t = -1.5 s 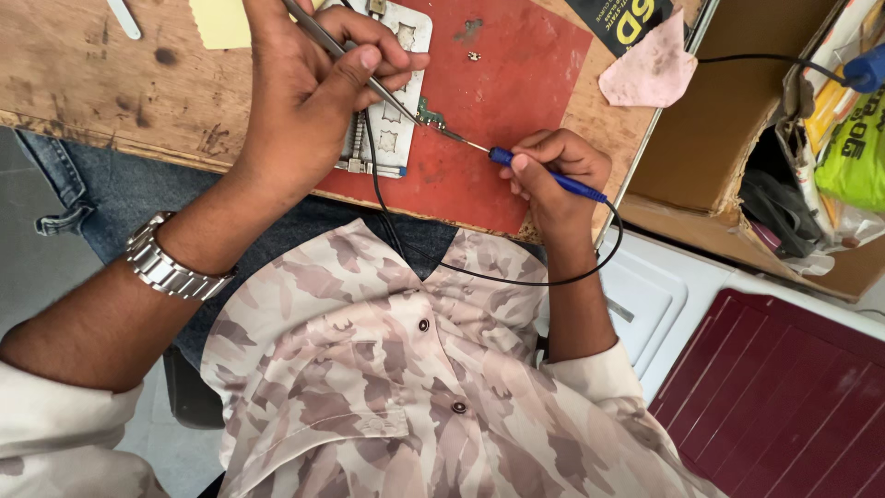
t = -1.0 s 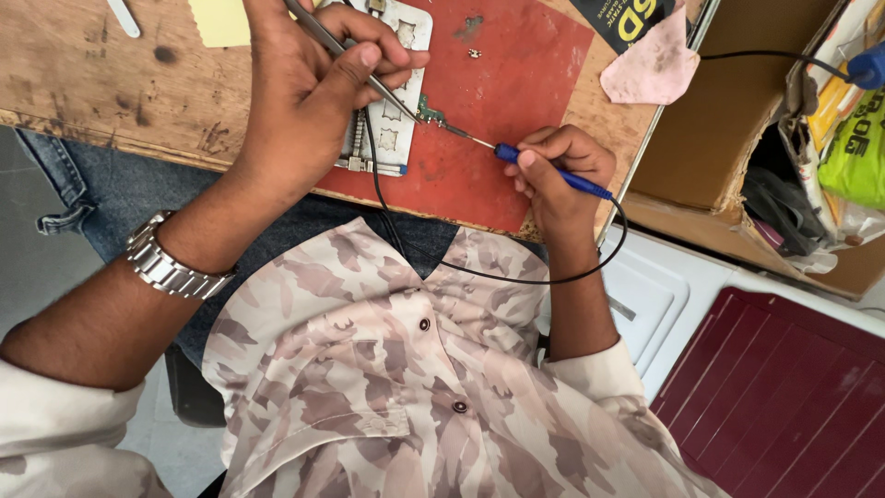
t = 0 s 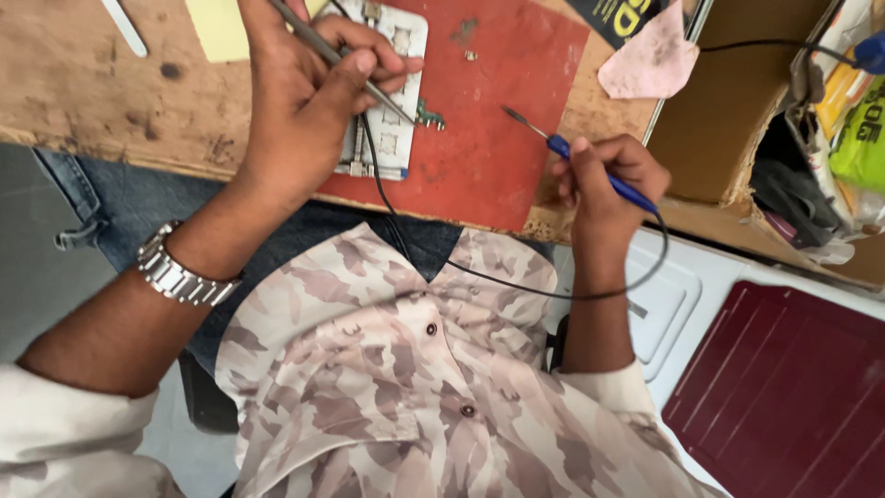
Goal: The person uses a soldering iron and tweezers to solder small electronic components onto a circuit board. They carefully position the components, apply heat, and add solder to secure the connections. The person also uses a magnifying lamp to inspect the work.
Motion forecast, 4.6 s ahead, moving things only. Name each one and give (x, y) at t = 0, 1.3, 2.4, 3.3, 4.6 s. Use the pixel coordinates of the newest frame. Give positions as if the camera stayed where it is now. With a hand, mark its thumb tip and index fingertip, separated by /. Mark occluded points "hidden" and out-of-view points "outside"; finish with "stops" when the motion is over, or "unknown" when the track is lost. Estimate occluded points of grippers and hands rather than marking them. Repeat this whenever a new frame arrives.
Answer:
blue soldering iron: (586, 165) (529, 178) (533, 178) (528, 176) (524, 175)
left hand: (367, 49)/outside (371, 50)/outside (365, 50)/outside (367, 49)/outside (361, 50)/(330, 9)
right hand: (580, 141)/(583, 164) (514, 169)/(516, 163) (522, 163)/(521, 163) (519, 165)/(516, 160) (509, 168)/(510, 162)

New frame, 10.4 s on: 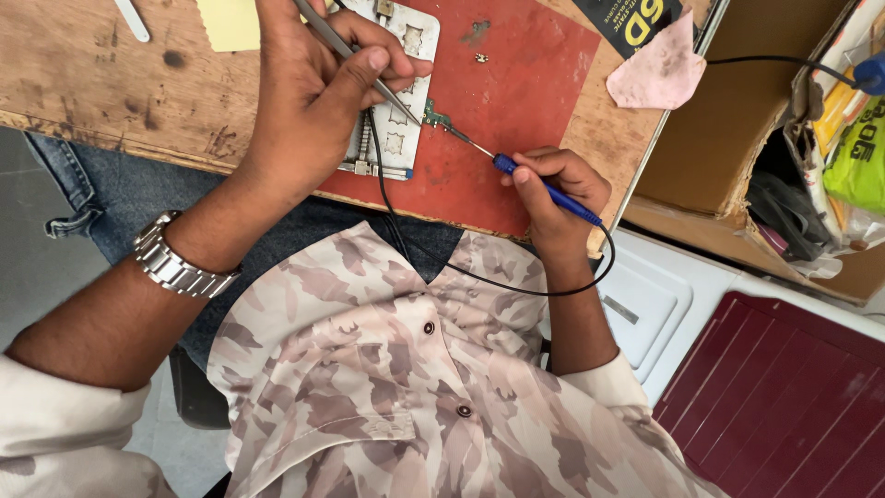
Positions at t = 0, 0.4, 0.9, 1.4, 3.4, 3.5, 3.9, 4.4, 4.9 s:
steel tweezers: (353, 58) (353, 57) (353, 58) (350, 56) (76, 2) outside outside outside (466, 265)
left hand: (375, 48)/outside (375, 46)/outside (378, 42)/outside (376, 45)/outside (48, 31)/outside outside (11, 26)/outside outside (454, 309)/(494, 277)

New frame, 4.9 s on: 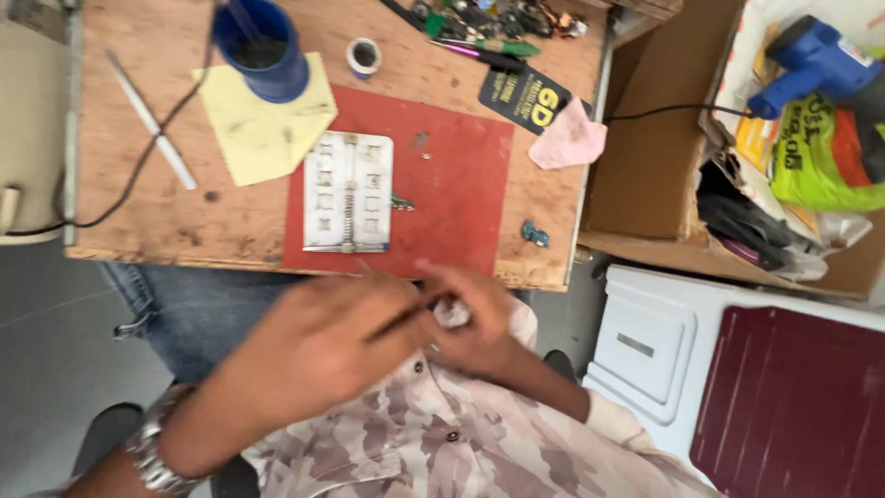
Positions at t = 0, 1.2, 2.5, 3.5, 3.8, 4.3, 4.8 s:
steel tweezers: (404, 315) (442, 200) (435, 263) (456, 280) (463, 292) (427, 332) (438, 343)
tiny metal connector: (425, 156) (413, 146) (400, 252) (391, 263) (387, 262) (386, 283) (385, 279)
left hand: (389, 349)/(411, 320) (344, 195)/(329, 197) (380, 273)/(383, 247) (380, 281)/(368, 252) (371, 268)/(372, 252) (375, 293)/(386, 266) (376, 287)/(385, 267)
right hand: (422, 298)/(431, 262) (436, 195)/(442, 187) (452, 261)/(448, 258) (470, 285)/(468, 280) (464, 302)/(469, 288) (423, 343)/(433, 345) (423, 342)/(440, 340)

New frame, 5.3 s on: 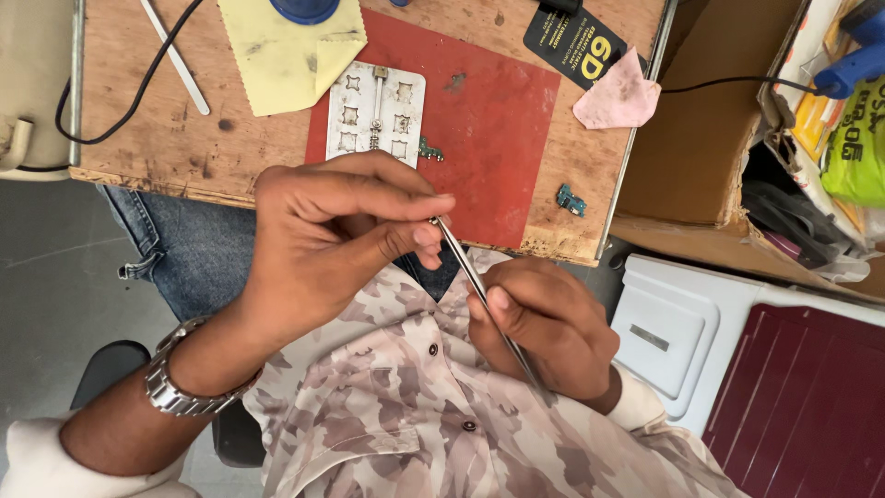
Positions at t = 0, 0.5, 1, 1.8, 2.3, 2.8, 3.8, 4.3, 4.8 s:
steel tweezers: (487, 303) (501, 251) (445, 256) (424, 219) (336, 192) (343, 177) (371, 181) stops
tiny metal connector: (436, 220) (454, 190) (420, 180) (440, 159) (406, 146) (368, 132) (387, 137) stops
left hand: (425, 228)/(440, 206) (460, 240)/(476, 203) (431, 202)/(445, 209) (432, 211)/(442, 216) (333, 177)/(349, 198) (346, 176)/(358, 183) (369, 182)/(374, 193) (364, 181)/(370, 194) (370, 184)/(377, 198)
right hand: (465, 294)/(493, 291) (514, 260)/(522, 264) (430, 257)/(442, 240) (422, 231)/(427, 237) (429, 54)/(439, 62) outside outside outside outside

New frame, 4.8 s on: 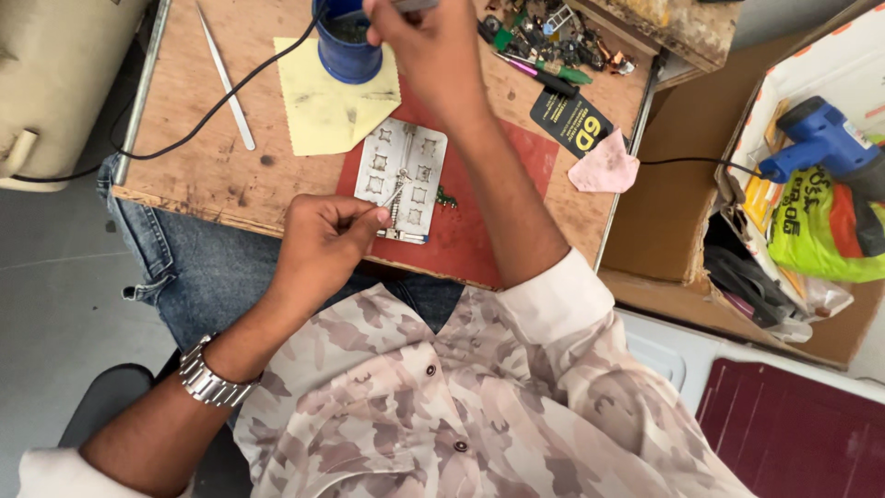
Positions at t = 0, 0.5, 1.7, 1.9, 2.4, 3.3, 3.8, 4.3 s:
steel tweezers: (383, 210) (378, 208) (390, 269) (391, 267) (392, 265) (395, 265) (397, 265) (395, 258)
steel tweezers: (391, 7) (483, 133) (427, 261) (425, 260) (428, 260) (437, 267) stops
tiny metal connector: (402, 174) (396, 170) (404, 201) (404, 200) (406, 200) stops
left hand: (384, 215)/(387, 228) (380, 212)/(384, 232) (397, 246)/(412, 256) (399, 247)/(414, 257) stops
right hand: outside/(377, 11) (503, 136)/(514, 148) (416, 270)/(426, 268) (416, 270)/(426, 269) (418, 270)/(430, 270) (428, 273)/(445, 275) stops

